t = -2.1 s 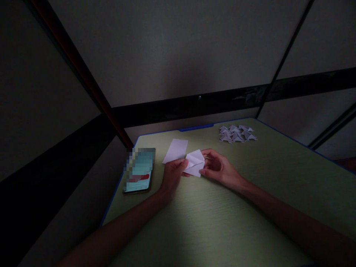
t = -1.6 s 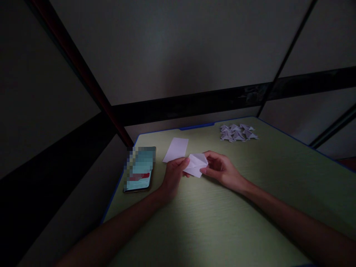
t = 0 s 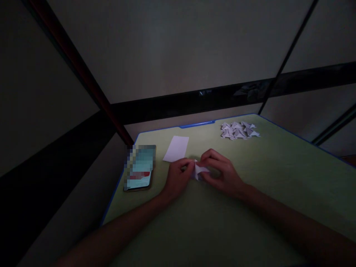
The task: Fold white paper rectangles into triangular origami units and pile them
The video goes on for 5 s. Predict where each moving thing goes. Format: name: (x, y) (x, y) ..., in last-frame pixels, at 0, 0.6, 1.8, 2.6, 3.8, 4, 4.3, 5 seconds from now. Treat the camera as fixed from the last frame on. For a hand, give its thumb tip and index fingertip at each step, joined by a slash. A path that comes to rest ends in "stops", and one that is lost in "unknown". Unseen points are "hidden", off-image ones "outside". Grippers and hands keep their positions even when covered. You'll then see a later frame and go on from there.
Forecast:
folded white paper: (199, 171) (202, 176) (206, 180) (206, 170) (207, 172) (207, 173) (207, 172) (210, 176)
left hand: (196, 164)/(200, 168) (199, 165)/(200, 174) (205, 170)/(198, 170) (202, 170)/(202, 165) (200, 166)/(201, 172) (201, 168)/(200, 173) (200, 169)/(201, 175) (201, 172)/(203, 179)
right hand: (203, 172)/(198, 169) (201, 169)/(205, 169) (204, 176)/(200, 166) (202, 165)/(202, 161) (202, 165)/(208, 168) (201, 165)/(207, 169) (203, 162)/(206, 168) (202, 164)/(207, 173)

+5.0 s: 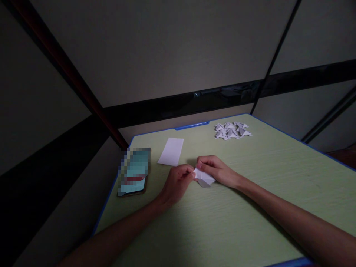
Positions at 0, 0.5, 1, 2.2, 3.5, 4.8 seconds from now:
folded white paper: (204, 177) (197, 171) (194, 165) (190, 171) (188, 169) (190, 172)
left hand: (195, 173)/(197, 180) (192, 168)/(192, 174) (189, 165)/(190, 170) (192, 168)/(186, 162) (185, 158)/(183, 155) (193, 166)/(190, 175)
right hand: (195, 165)/(201, 174) (196, 165)/(207, 173) (196, 169)/(200, 169) (194, 166)/(197, 169) (194, 166)/(200, 161) (197, 172)/(195, 173)

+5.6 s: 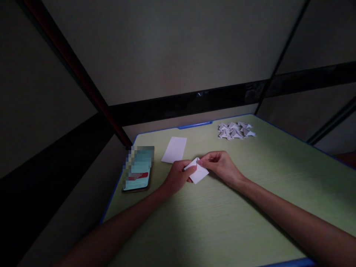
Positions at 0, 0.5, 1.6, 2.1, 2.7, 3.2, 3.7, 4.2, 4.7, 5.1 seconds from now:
folded white paper: (196, 171) (197, 171) (195, 170) (199, 181) (194, 163) stops
left hand: (197, 167)/(195, 176) (198, 168)/(195, 175) (200, 166)/(197, 173) (202, 177)/(197, 182) (193, 162)/(192, 167) (196, 164)/(197, 166) (195, 162)/(199, 164) (195, 162)/(198, 165) (195, 162)/(197, 167) (196, 163)/(196, 170)
right hand: (198, 162)/(199, 165) (197, 162)/(200, 165) (197, 161)/(202, 169) (195, 168)/(204, 177) (198, 161)/(202, 159) (197, 165)/(203, 154) stops

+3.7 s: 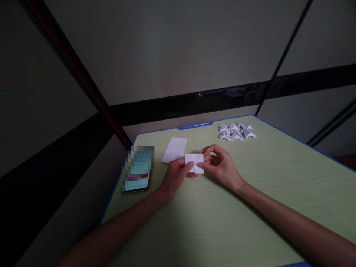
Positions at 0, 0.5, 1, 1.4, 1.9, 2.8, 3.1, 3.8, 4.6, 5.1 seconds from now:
folded white paper: (194, 163) (194, 164) (195, 163) (194, 163) (195, 165) (192, 164) (191, 165) (189, 162) (187, 160) (190, 163)
right hand: (198, 167)/(206, 157) (199, 162)/(204, 156) (200, 164)/(205, 156) (200, 162)/(204, 156) (201, 163)/(208, 168) (204, 170)/(195, 173) (204, 172)/(197, 175) (194, 169)/(199, 170) (198, 165)/(200, 166) (198, 168)/(201, 167)

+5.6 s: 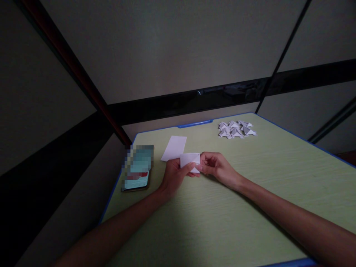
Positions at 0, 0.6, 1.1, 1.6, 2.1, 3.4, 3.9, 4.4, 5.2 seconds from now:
left hand: (196, 163)/(198, 165) (195, 162)/(199, 167) (196, 163)/(196, 173) (197, 164)/(197, 175) (195, 161)/(196, 168) (193, 164)/(191, 161) (188, 163)/(186, 159) (196, 166)/(197, 166) (194, 163)/(191, 173)
right hand: (195, 169)/(203, 169) (196, 165)/(204, 175) (196, 166)/(200, 180) (193, 175)/(198, 181) (196, 166)/(200, 174) (205, 163)/(204, 164) (213, 149)/(210, 150) (203, 163)/(200, 159) (199, 166)/(199, 170)

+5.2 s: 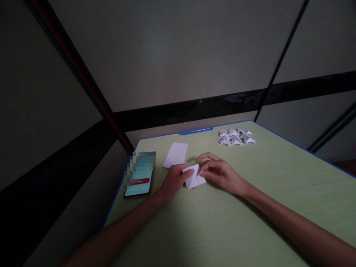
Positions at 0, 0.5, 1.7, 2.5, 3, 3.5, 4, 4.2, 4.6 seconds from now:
folded white paper: (194, 176) (194, 175) (195, 177) (193, 176) (197, 180) (192, 168) (194, 172) stops
left hand: (196, 171)/(193, 180) (198, 178)/(197, 176) (199, 175)/(200, 180) (198, 173)/(198, 180) (204, 180)/(201, 185) (195, 169)/(193, 175) (197, 173)/(199, 173) stops
right hand: (201, 173)/(200, 177) (199, 168)/(201, 172) (198, 169)/(201, 171) (195, 171)/(202, 176) (197, 175)/(206, 183) (198, 172)/(200, 171) (198, 175)/(199, 164) (198, 177)/(203, 168) (198, 175)/(202, 166)

